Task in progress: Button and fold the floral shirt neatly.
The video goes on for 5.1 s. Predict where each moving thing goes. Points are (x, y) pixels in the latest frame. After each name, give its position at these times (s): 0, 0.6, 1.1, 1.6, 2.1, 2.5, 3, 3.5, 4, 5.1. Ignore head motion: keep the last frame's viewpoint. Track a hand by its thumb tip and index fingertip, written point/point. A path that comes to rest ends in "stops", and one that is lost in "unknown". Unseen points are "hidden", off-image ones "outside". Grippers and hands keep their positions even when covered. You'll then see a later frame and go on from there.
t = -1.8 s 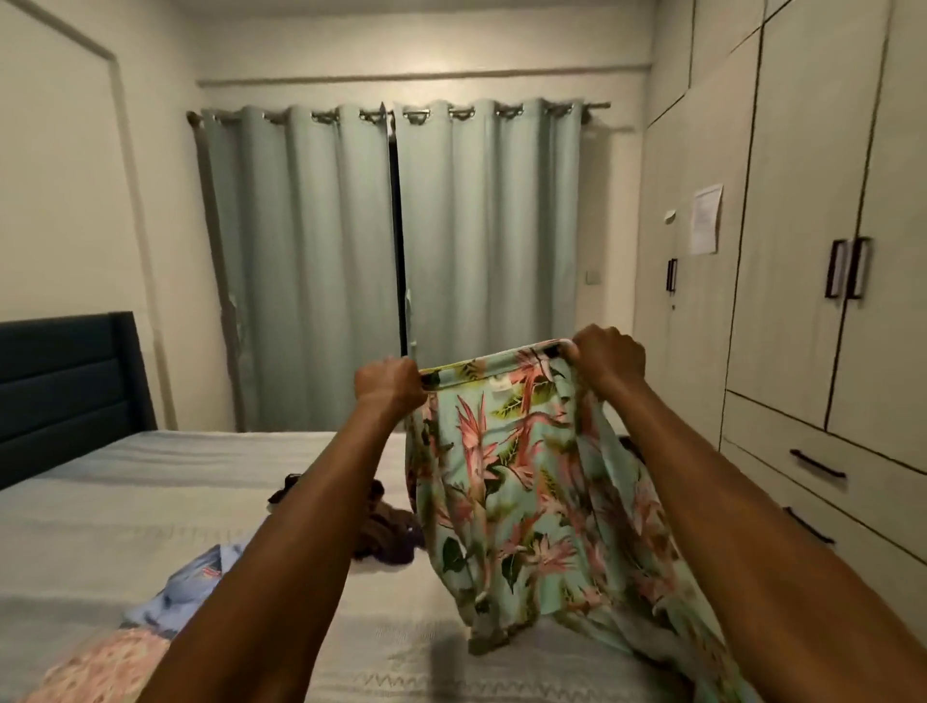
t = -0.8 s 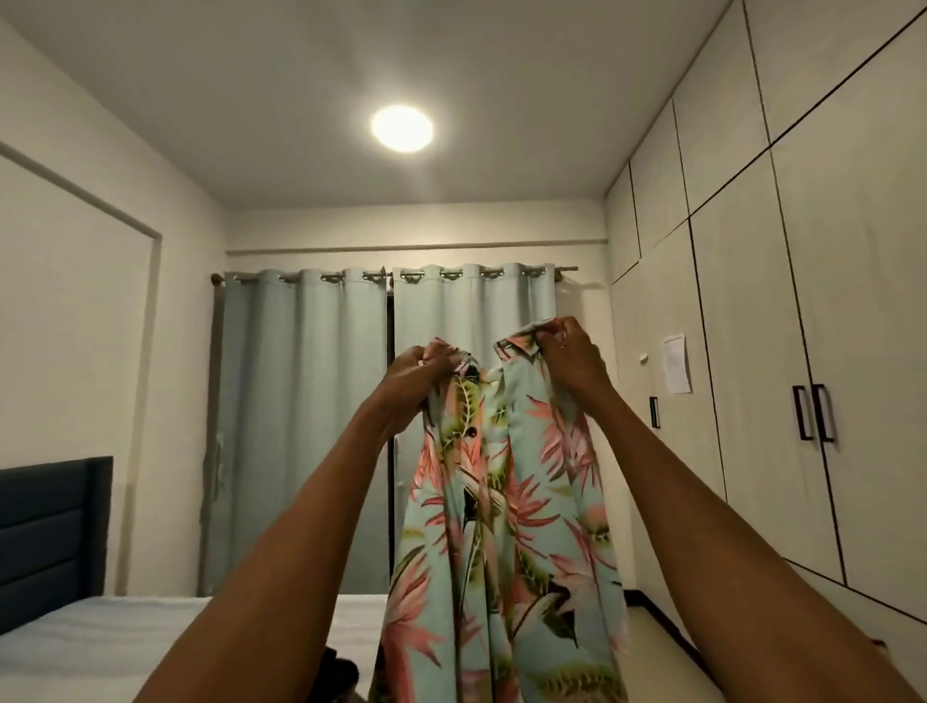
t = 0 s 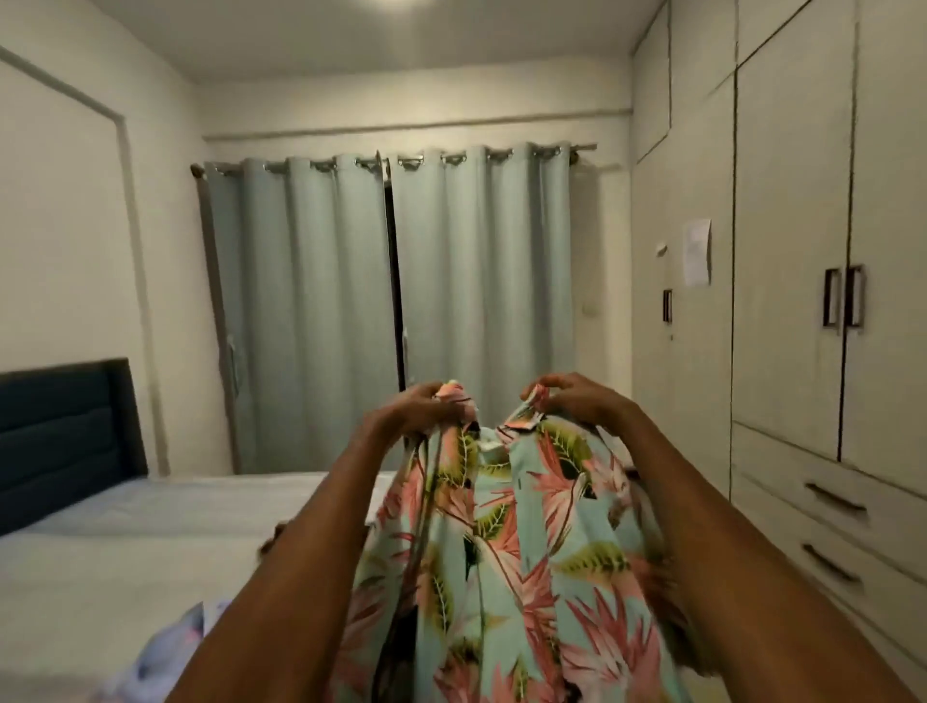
mint floral button-up shirt: (510, 577) outside outside outside outside outside outside outside outside outside
left hand: (472, 416)/(463, 410) (474, 670)/(474, 667) (476, 670)/(473, 686) (494, 681)/(484, 688) (511, 688)/(500, 698) (513, 691)/(510, 699) (519, 690)/(519, 700) (513, 683)/(508, 690) (511, 684)/(508, 686) (503, 701)/(495, 695)
right hand: (543, 411)/(529, 405) (543, 674)/(540, 676) (529, 687)/(521, 686) (532, 685)/(531, 687) (530, 697)/(526, 690) outside/(525, 688) (530, 692)/(529, 687) (524, 686)/(525, 691) (519, 669)/(521, 688) (544, 683)/(531, 676)

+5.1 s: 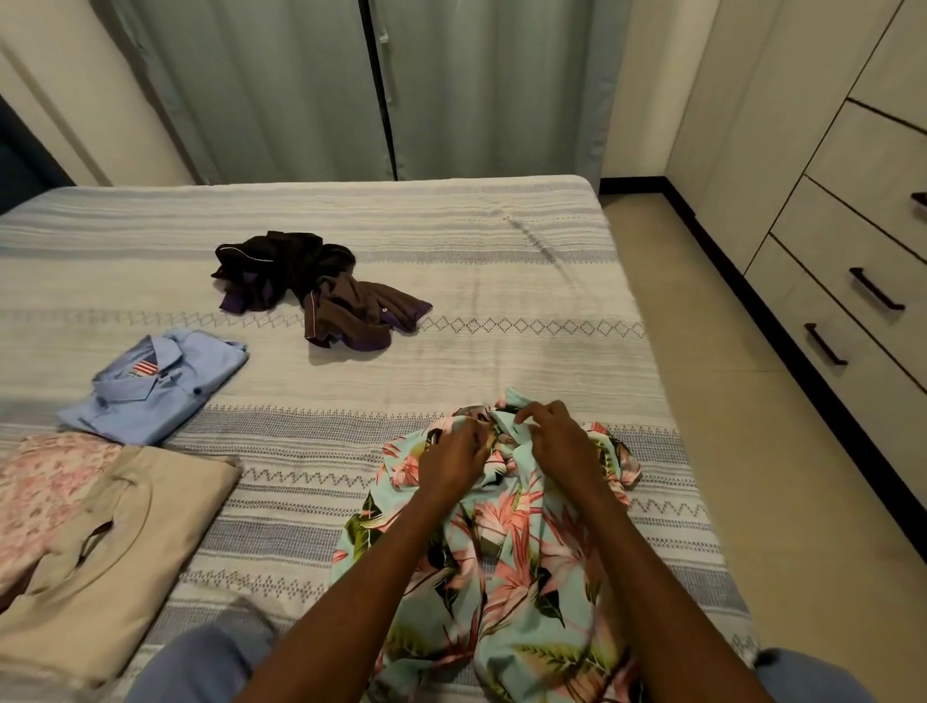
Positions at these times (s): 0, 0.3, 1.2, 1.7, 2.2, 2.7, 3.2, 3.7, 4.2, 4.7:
mint floral button-up shirt: (495, 548) (493, 546) (493, 545) (491, 557) (494, 571) (494, 569) (492, 568) (491, 566) (491, 564) (497, 555)
left hand: (487, 445)/(479, 438) (491, 449)/(480, 443) (492, 448)/(486, 428) (500, 461)/(486, 458) (499, 474)/(493, 465) (499, 463)/(501, 463) (494, 458)/(498, 457) (492, 456)/(487, 446) (496, 440)/(485, 432) (460, 415)/(440, 408)
right hand: (534, 431)/(520, 423) (502, 445)/(520, 436) (526, 447)/(533, 434) (526, 441)/(531, 442) (512, 461)/(515, 462) (512, 466)/(516, 460) (516, 465)/(508, 449) (506, 461)/(507, 450) (510, 445)/(508, 434) (545, 406)/(553, 398)

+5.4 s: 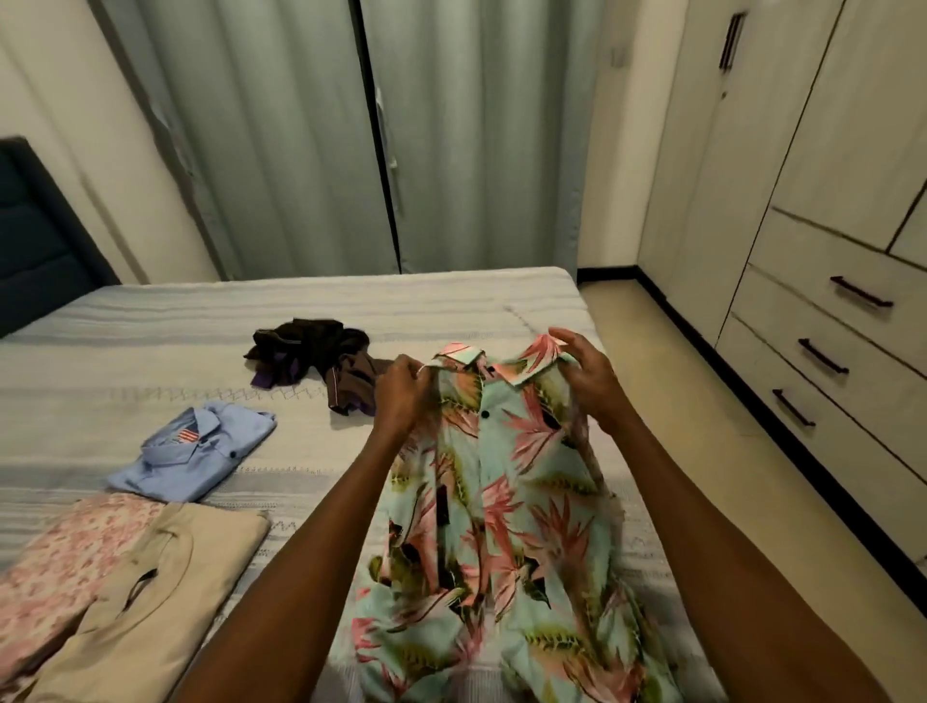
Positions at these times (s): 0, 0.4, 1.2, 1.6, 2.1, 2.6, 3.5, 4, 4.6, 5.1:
mint floral button-up shirt: (500, 529) (505, 456) (454, 267) (503, 450) (507, 517) (504, 501) (507, 521) (505, 522) (506, 520) (509, 515)
left hand: (428, 367)/(423, 380) (400, 280)/(402, 270) outside (410, 257)/(326, 190) (458, 428)/(439, 387) (468, 413)/(443, 397) (484, 454)/(476, 453) (488, 453)/(483, 458) (488, 454)/(493, 458) (501, 451)/(503, 457)
right hand: (563, 364)/(550, 340) (597, 231)/(604, 241) outside (564, 266)/(631, 198) (533, 416)/(552, 391) (524, 415)/(543, 396) (500, 467)/(515, 460) (512, 487)/(520, 471) (518, 470)/(511, 461) (522, 452)/(522, 469)

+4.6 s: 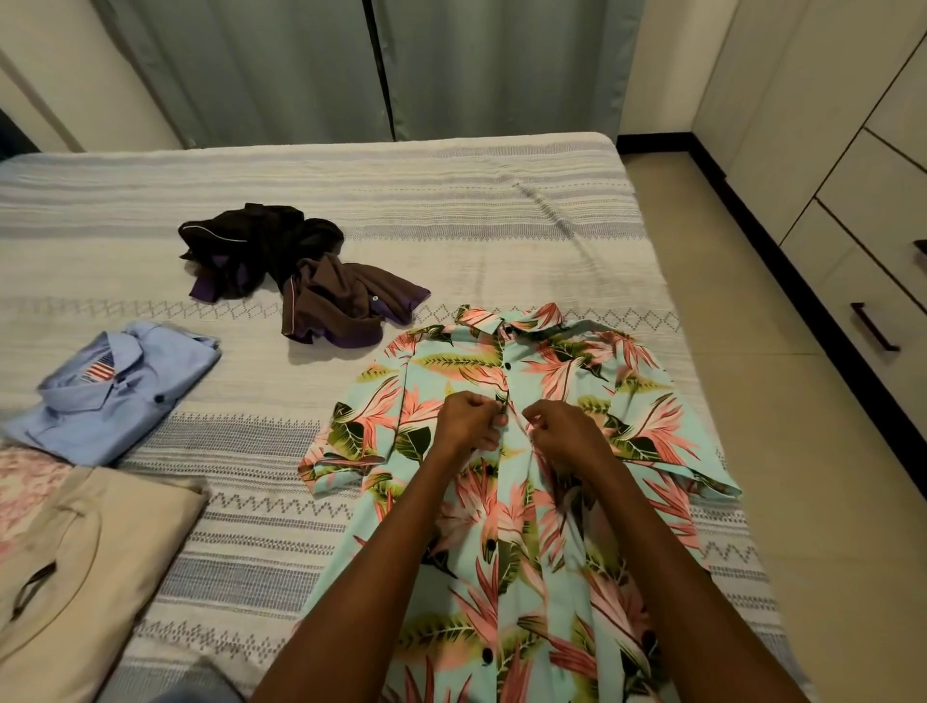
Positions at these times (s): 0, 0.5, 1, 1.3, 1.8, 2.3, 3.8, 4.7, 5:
mint floral button-up shirt: (514, 499) (518, 494) (516, 496) (515, 496) (514, 496) (514, 498) (516, 503) (518, 520) (515, 514)
left hand: (494, 410)/(500, 418) (512, 407)/(514, 415) (507, 413)/(506, 433) (506, 410)/(509, 430) (503, 412)/(504, 427) (516, 408)/(503, 433) (489, 476)/(480, 467) (501, 488)/(508, 485) (502, 486)/(502, 481)
right hand: (533, 432)/(524, 415) (540, 409)/(539, 431) (520, 423)/(519, 426) (523, 409)/(526, 413) (525, 412)/(517, 413) (522, 423)/(519, 410) (527, 501)/(537, 476) (525, 485)/(528, 483) (522, 485)/(525, 480)

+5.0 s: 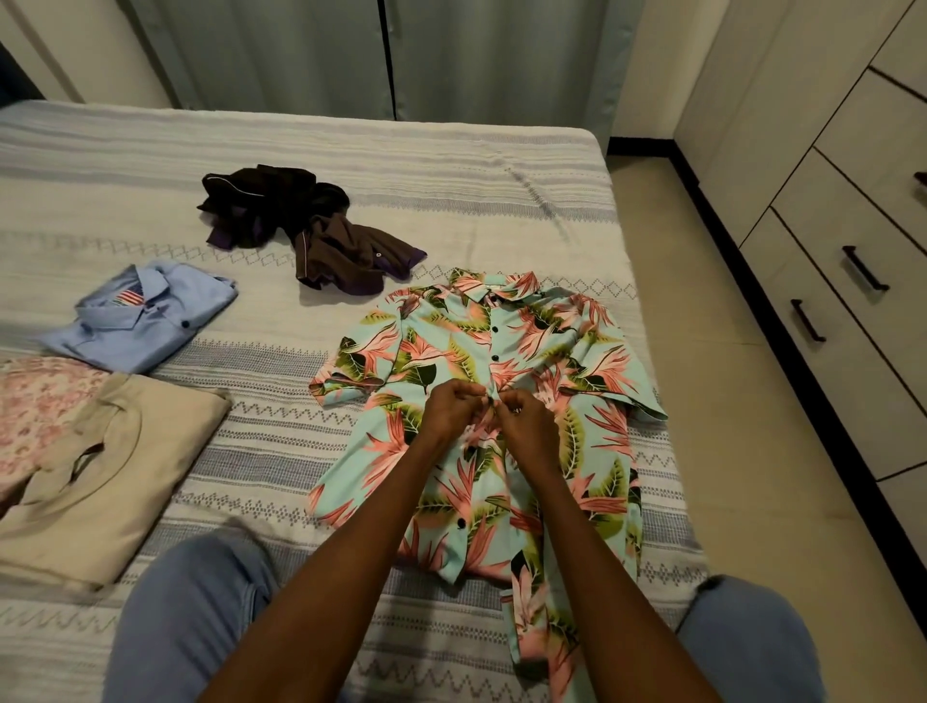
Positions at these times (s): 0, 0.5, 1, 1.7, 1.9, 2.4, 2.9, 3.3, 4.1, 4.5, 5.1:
left hand: (481, 404)/(481, 399) (482, 401)/(485, 400) (483, 391)/(473, 387) (469, 405)/(470, 407) (473, 444)/(469, 444) (476, 450)/(472, 450) (481, 450)/(486, 463) (476, 447)/(482, 462) (482, 445)/(476, 467) (477, 447)/(477, 463) (466, 532)/(456, 531)
right hand: (497, 400)/(499, 399) (503, 402)/(498, 397) (494, 401)/(495, 394) (513, 430)/(512, 417) (497, 460)/(510, 454) (523, 459)/(527, 461) (499, 446)/(503, 444) (494, 460)/(492, 446) (489, 459)/(487, 443) (495, 454)/(492, 445) (478, 543)/(494, 523)

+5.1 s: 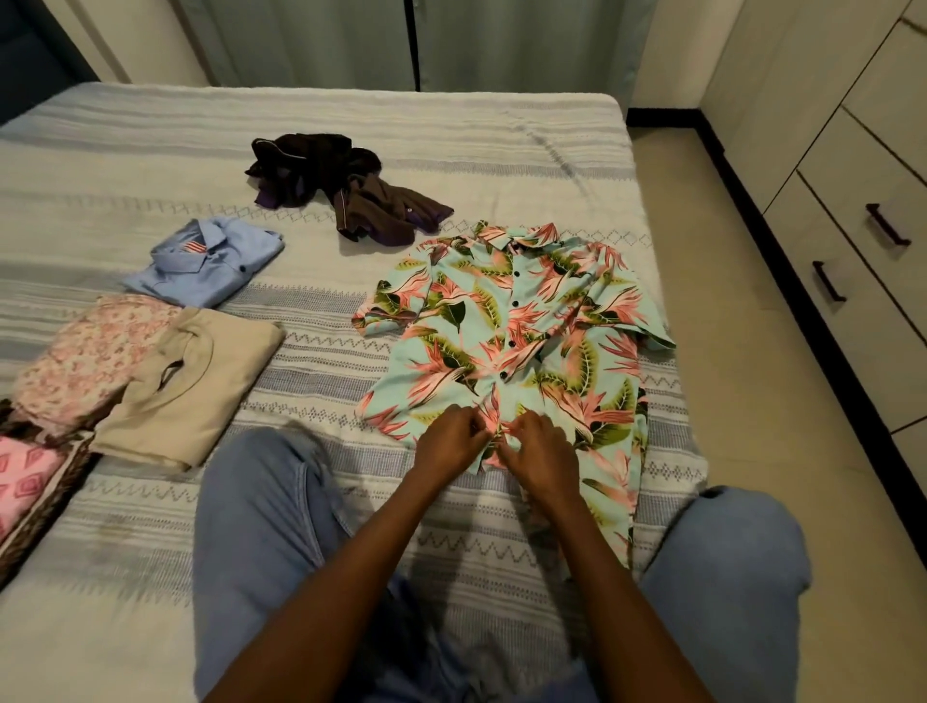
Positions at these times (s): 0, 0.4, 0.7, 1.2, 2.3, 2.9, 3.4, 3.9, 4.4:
left hand: (491, 431)/(482, 433) (484, 429)/(476, 430) (493, 415)/(495, 423) (502, 410)/(498, 426) (502, 400)/(497, 425) (514, 372)/(512, 387) (516, 356)/(516, 345) (508, 400)/(502, 399) (517, 393)/(510, 394)
right hand: (501, 441)/(515, 427) (519, 422)/(530, 428) (516, 413)/(519, 413) (512, 417)/(512, 415) (508, 420)/(514, 405) (514, 405)/(528, 391) (526, 429)/(543, 418) (531, 404)/(538, 402) (547, 390)/(546, 398)

